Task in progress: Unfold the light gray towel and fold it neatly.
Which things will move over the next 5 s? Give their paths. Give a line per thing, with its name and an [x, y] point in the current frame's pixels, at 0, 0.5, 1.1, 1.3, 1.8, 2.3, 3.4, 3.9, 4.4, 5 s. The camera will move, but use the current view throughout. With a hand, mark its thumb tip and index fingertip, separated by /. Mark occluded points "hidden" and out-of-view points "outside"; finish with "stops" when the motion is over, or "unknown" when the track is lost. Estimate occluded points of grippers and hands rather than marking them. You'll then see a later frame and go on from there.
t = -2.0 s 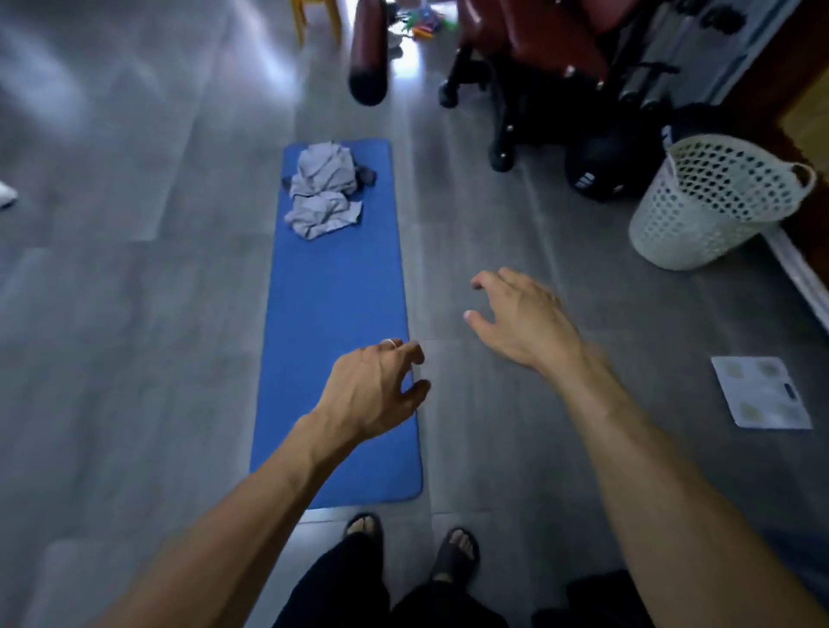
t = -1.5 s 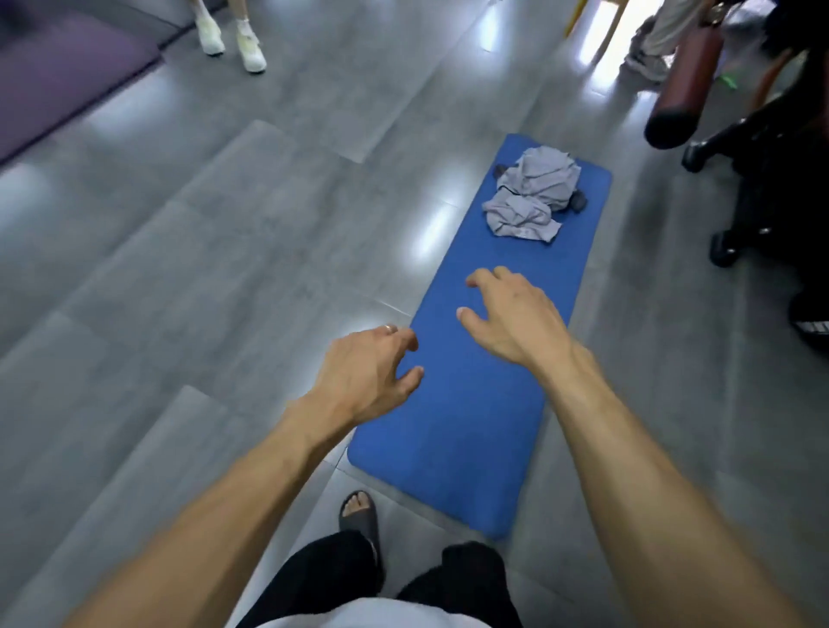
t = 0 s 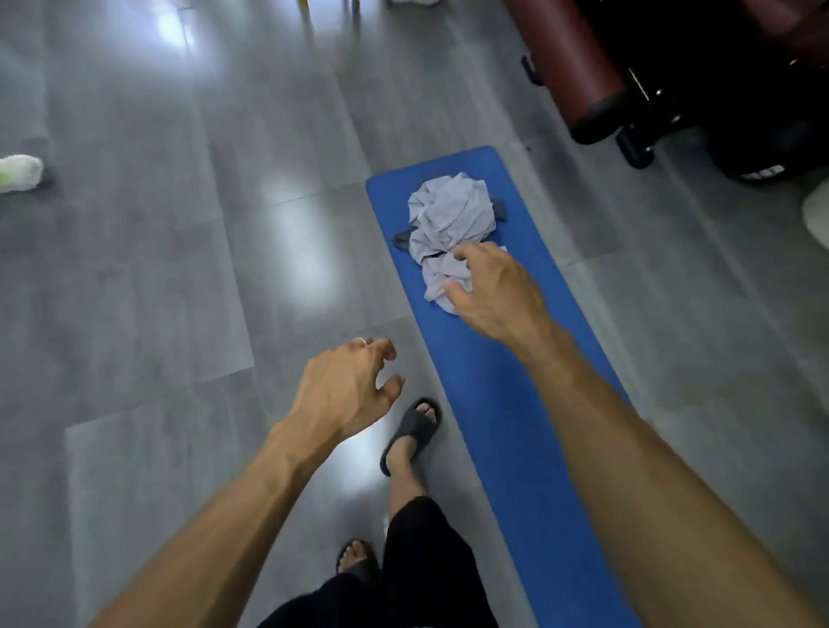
light gray towel: [443, 278] [443, 278] [461, 281] [460, 275] [486, 301] [495, 316] [560, 445] [569, 475] [598, 481] [584, 456]
left hand: [401, 373]/[394, 353] [453, 258]/[453, 251] [453, 269]/[469, 252] [482, 259]/[485, 248] [518, 320]/[521, 314] [540, 342]/[543, 337] [587, 501]/[595, 498] [620, 473]/[621, 468] [638, 496]/[650, 495] [565, 437]/[574, 438]
right hand: [451, 278]/[460, 259] [492, 239]/[496, 235] [470, 272]/[476, 270] [494, 269]/[498, 272] [551, 332]/[547, 322] [556, 350]/[553, 355] [605, 552]/[604, 557] [639, 512]/[639, 516] [673, 549]/[688, 556] [586, 499]/[586, 498]

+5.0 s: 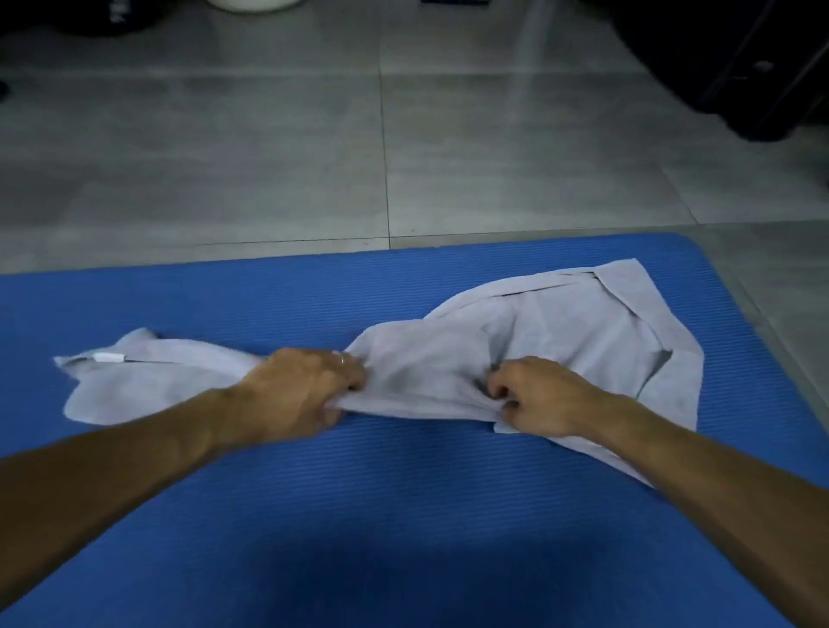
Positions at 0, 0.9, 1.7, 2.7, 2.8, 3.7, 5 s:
light gray towel: [414, 373] [361, 422] [180, 485] [130, 498] [128, 491] [40, 499] [60, 465]
left hand: [350, 405]/[361, 383] [83, 491]/[75, 457] outside outside outside outside outside
right hand: [508, 408]/[504, 409] [222, 427]/[239, 431] [52, 397]/[54, 392] [16, 423]/[27, 416] outside/[29, 428] outside outside

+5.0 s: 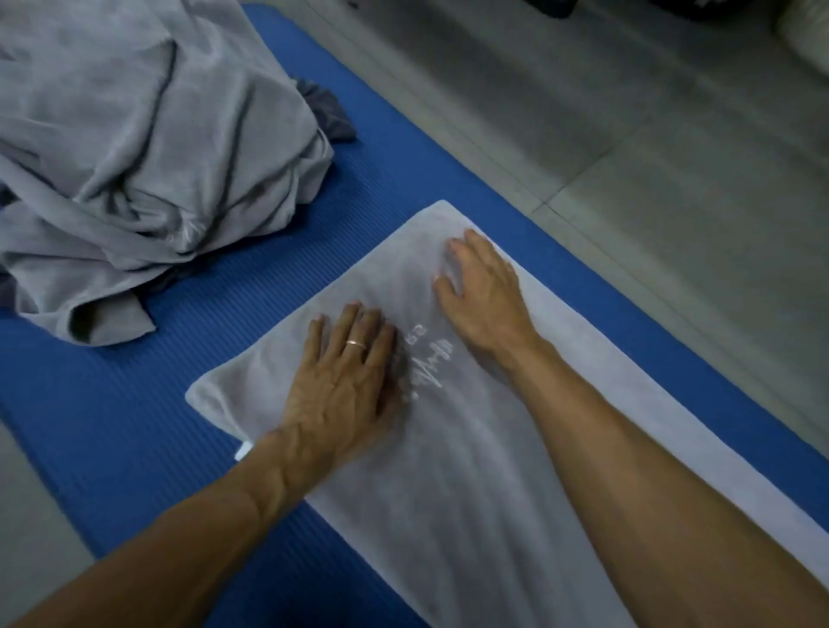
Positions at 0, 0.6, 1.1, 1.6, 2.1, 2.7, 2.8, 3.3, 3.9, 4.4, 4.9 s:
light gray towel: [499, 486] [587, 551] outside outside outside outside [822, 606] outside outside outside outside
left hand: [402, 381]/[384, 337] [639, 427]/[632, 380] [748, 484]/[755, 472] [770, 497]/[780, 484] outside outside outside outside outside outside outside
right hand: [438, 273]/[452, 237] [725, 485]/[730, 439] outside outside outside outside outside outside outside outside outside

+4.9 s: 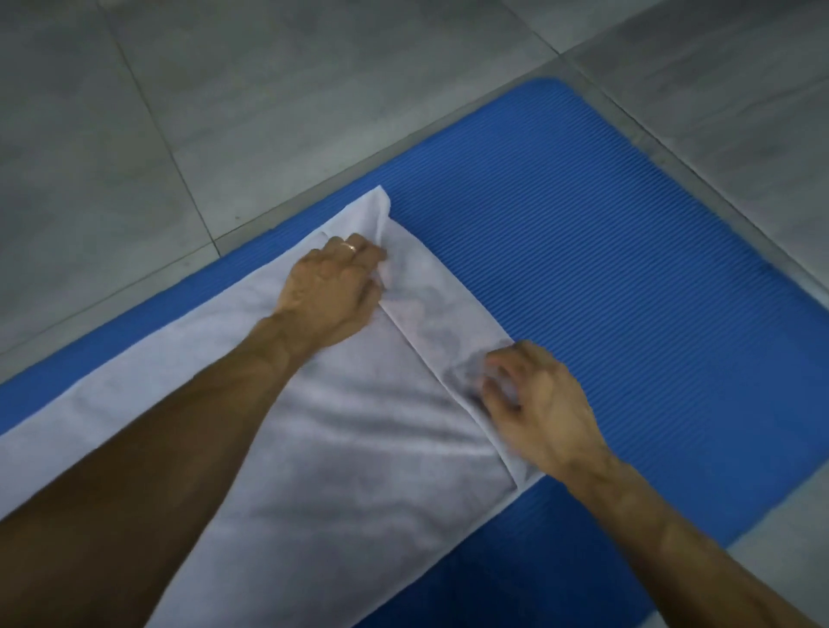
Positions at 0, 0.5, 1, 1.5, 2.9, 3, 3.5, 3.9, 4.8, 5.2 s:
light gray towel: [311, 447] [341, 418] [408, 410] [416, 407] outside outside outside outside outside outside
left hand: [374, 278]/[381, 248] [410, 208]/[409, 210] [514, 247]/[508, 197] [513, 252]/[516, 214] outside outside outside outside outside outside
right hand: [486, 378]/[486, 374] [557, 354]/[567, 361] [608, 317]/[622, 314] [600, 411]/[615, 367] outside outside outside outside outside outside

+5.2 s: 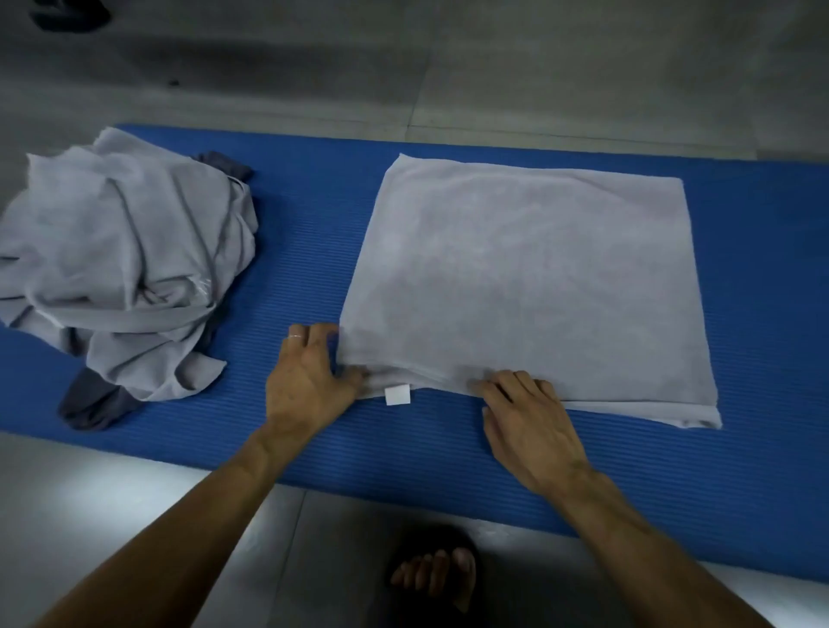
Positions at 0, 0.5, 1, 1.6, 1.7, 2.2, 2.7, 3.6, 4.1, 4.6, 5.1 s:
light gray towel: [528, 282] [500, 283] [510, 282] [520, 288] [516, 289] [525, 287] [527, 288] [532, 292] [509, 298] stops
left hand: [358, 370]/[335, 337] [560, 404]/[568, 394] [547, 387]/[570, 385] [543, 406]/[539, 395] [528, 400]/[530, 391] [457, 376]/[463, 360] [402, 384]/[423, 361] [357, 394]/[380, 385] [463, 366]/[458, 318] [534, 301]/[528, 260] [540, 311]/[528, 258]
right hand: [494, 412]/[477, 386] [696, 431]/[704, 426] [698, 442]/[713, 438] [725, 466]/[736, 433] [705, 462]/[695, 428] [595, 436]/[588, 411] [571, 421]/[575, 416] [526, 421]/[521, 405] [506, 359]/[519, 321] [589, 318]/[610, 288] [648, 391]/[687, 366]

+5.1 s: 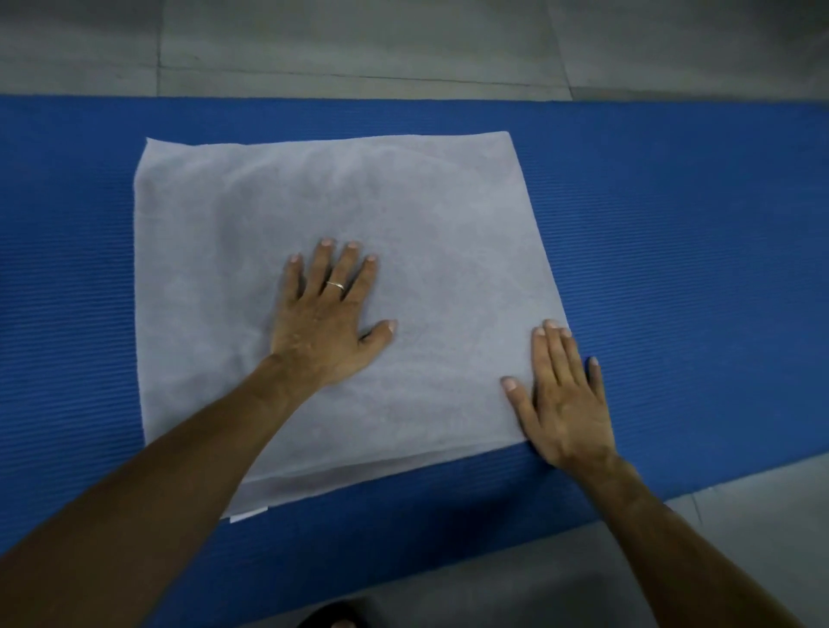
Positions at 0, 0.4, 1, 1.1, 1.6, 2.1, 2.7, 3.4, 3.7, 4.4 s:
light gray towel: [343, 304] [343, 304] [343, 304] [343, 304] [343, 304] [344, 313] [284, 320] [264, 320] stops
left hand: [392, 319]/[368, 253] [367, 188]/[348, 141] [398, 201]/[354, 141] [392, 201]/[348, 147] [575, 286]/[534, 263] [461, 264]/[452, 268] [187, 370]/[182, 408] [285, 347]/[197, 313] [305, 355]/[198, 316] [373, 365]/[339, 335]
right hand: [512, 380]/[541, 339] [388, 212]/[388, 174] [504, 175]/[501, 143] [514, 174]/[503, 143] [550, 203]/[518, 167] [485, 174]/[484, 177] [186, 156]/[185, 154] [192, 260]/[153, 219] [203, 245]/[168, 208] [367, 212]/[327, 170]

